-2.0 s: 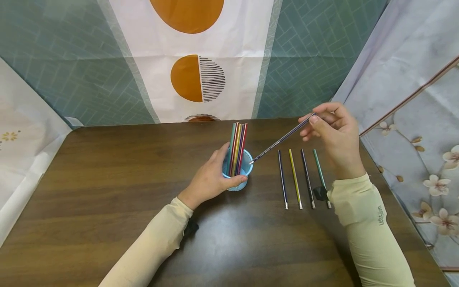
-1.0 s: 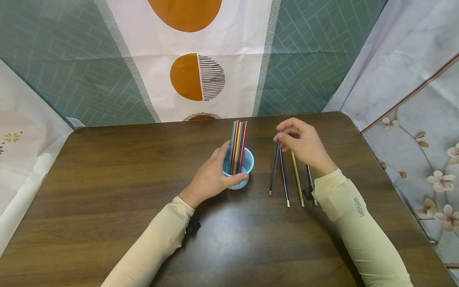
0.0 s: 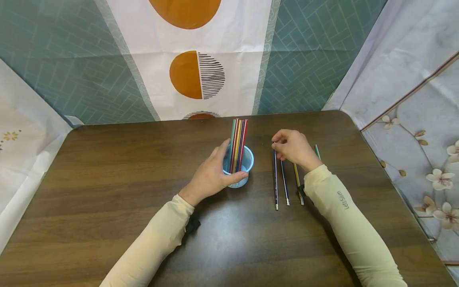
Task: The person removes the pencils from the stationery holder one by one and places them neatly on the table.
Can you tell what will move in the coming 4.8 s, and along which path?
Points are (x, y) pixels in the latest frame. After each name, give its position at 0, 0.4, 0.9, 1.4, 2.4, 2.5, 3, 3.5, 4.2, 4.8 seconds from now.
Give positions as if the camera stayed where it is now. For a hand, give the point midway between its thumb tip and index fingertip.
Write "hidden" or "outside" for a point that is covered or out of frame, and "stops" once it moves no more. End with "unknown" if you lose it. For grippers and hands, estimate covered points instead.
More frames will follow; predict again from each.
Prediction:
dark navy pencil: (276, 177) (274, 179) (273, 180) (273, 179) (259, 172) (260, 172) (260, 172) (261, 176) stops
right hand: (271, 144) (269, 147) (266, 150) (265, 151) (257, 155) (258, 155) (256, 155) (256, 156) (256, 157) (256, 162)

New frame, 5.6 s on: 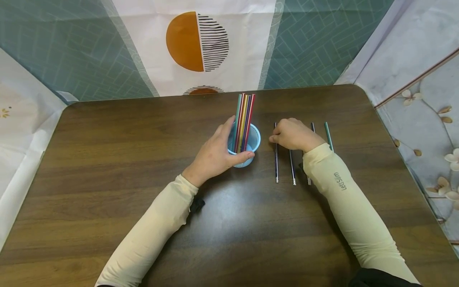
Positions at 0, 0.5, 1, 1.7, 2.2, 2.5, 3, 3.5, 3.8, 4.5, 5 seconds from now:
red pencil: (250, 124) (250, 124) (250, 124) (250, 124) (250, 124) (250, 124) (250, 124) (256, 129) (260, 130) (274, 120) (286, 111)
right hand: (272, 142) (268, 143) (271, 141) (272, 141) (273, 140) (270, 130) (255, 106) (261, 105) (266, 105) (288, 89) (309, 79)

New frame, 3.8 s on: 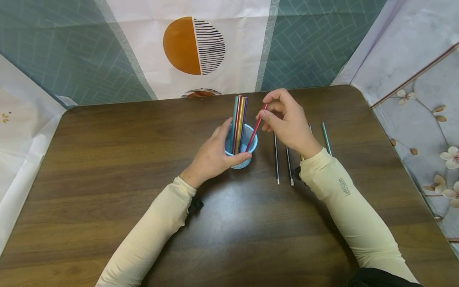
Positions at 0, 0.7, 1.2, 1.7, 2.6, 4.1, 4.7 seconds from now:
red pencil: (255, 131) (268, 121) (280, 112) (295, 112) (287, 123) (349, 136) (347, 147)
right hand: (261, 107) (282, 91) (303, 80) (315, 74) (297, 87) (347, 104) (341, 117)

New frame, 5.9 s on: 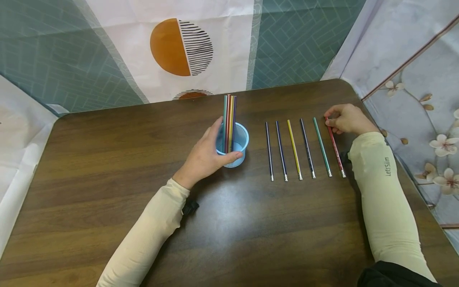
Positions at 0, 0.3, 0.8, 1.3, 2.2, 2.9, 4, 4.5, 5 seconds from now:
purple pencil: (234, 124) (234, 124) (234, 124) (234, 124) (234, 124) (235, 126) (259, 110) (283, 97) (317, 94)
right hand: (324, 121) (324, 120) (323, 119) (323, 118) (261, 105) (236, 104) (273, 76) (303, 62) (330, 54)

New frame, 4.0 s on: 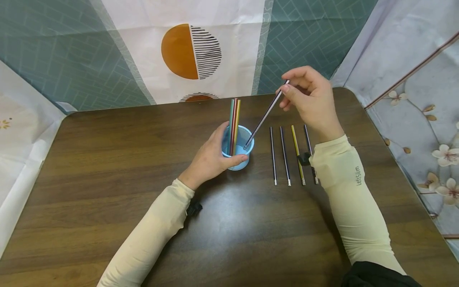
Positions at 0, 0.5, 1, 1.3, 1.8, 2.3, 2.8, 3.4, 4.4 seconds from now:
purple pencil: (266, 115) (290, 103) (324, 101) (352, 98) (354, 122) (354, 137) (350, 142) (345, 147) (349, 151)
right hand: (281, 83) (312, 70) (337, 63) (362, 63) (355, 89) (350, 105) (344, 111) (337, 119) (337, 123)

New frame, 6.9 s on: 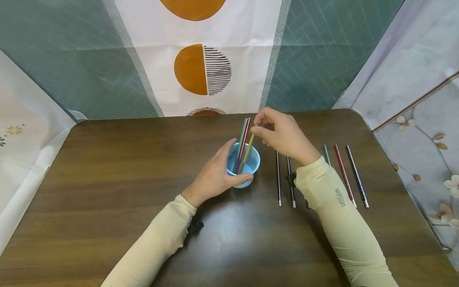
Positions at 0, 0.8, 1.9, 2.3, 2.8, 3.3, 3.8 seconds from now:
yellow pencil: (247, 151) (271, 135) (291, 129) (291, 124) (294, 127) (269, 149) (266, 165)
right hand: (252, 129) (286, 106) (315, 95) (315, 92) (311, 92) (268, 118) (262, 131)

